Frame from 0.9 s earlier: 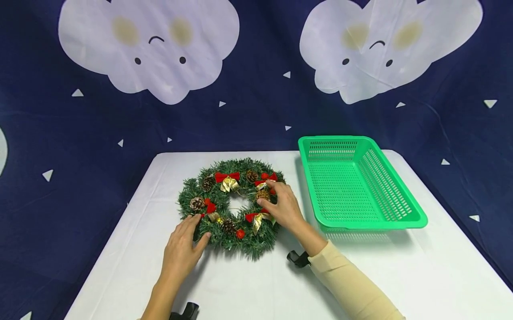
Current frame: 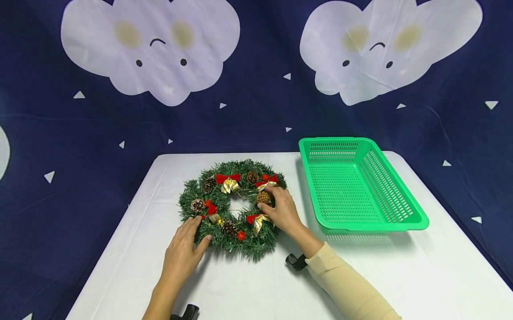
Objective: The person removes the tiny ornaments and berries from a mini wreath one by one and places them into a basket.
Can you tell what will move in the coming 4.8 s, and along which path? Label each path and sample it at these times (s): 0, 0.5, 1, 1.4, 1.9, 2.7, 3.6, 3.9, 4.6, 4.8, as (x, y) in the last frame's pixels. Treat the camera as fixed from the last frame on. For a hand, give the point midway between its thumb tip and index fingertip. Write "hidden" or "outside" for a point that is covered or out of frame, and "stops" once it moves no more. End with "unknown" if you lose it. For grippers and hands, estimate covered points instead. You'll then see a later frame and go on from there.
golden-brown pine cone: (264, 197) (264, 198) (264, 197) (264, 195) (264, 191) (292, 186) (330, 182) (336, 181) (347, 179) (348, 180)
right hand: (262, 196) (263, 197) (263, 196) (263, 194) (265, 191) (292, 187) (331, 182) (338, 180) (348, 179) (349, 178)

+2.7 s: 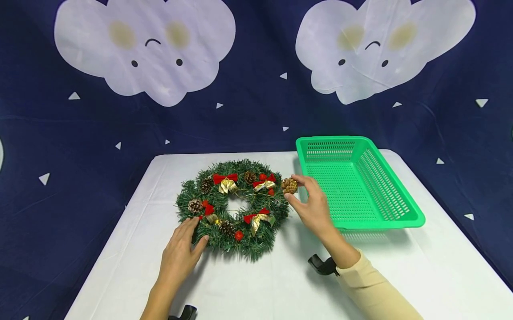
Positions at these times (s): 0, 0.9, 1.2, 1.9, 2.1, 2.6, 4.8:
golden-brown pine cone: (289, 185) (328, 181) (333, 180) (344, 178) (345, 179) (344, 181) (328, 203)
right hand: (289, 186) (328, 181) (335, 179) (345, 177) (346, 177) (345, 178) (339, 185)

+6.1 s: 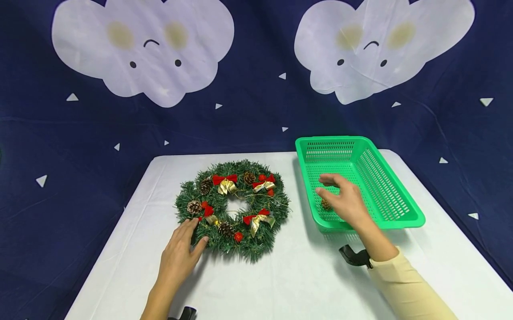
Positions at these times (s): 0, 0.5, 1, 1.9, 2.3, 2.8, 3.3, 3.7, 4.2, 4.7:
right hand: (319, 183) (307, 185) (292, 191) (268, 199) (259, 202) (249, 205) (242, 209) (236, 211) (231, 214) (226, 221)

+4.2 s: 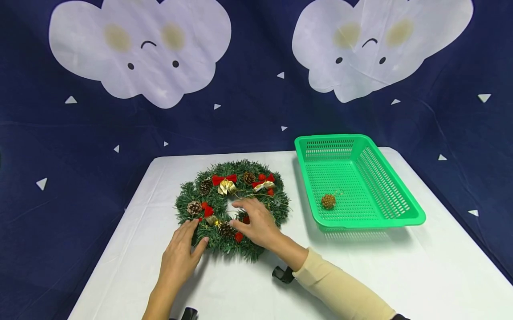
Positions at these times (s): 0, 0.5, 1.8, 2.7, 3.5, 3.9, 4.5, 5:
dark brown pine cone with white tips: (225, 230) (225, 230) (228, 230) (227, 230) (232, 222) (240, 212) (253, 203) (267, 198)
right hand: (231, 214) (226, 222) (222, 229) (222, 230) (227, 221) (235, 212) (249, 203) (266, 197)

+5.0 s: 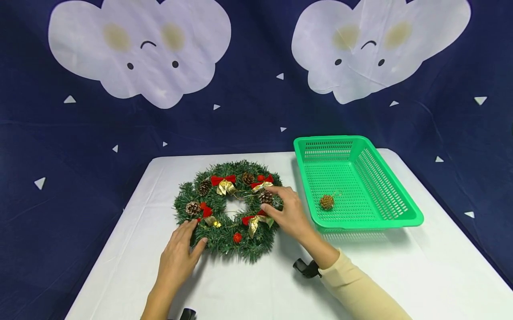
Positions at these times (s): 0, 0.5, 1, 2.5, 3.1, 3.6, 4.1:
dark brown pine cone with white tips: (266, 198) (281, 191) (297, 185) (327, 174) (338, 175) (344, 176) (344, 180)
right hand: (264, 198) (280, 192) (297, 185) (328, 173) (339, 174) (344, 175) (345, 179)

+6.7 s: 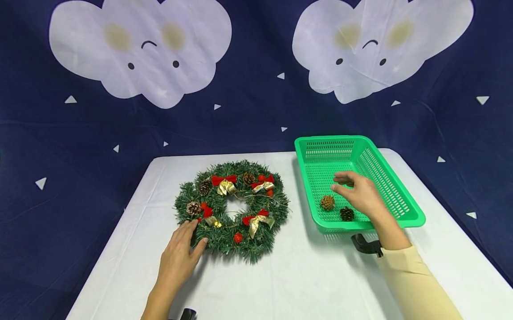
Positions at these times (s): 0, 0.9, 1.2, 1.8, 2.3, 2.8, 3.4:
right hand: (334, 180) (305, 176) (294, 177) (265, 181) (239, 185) (221, 191) (204, 196)

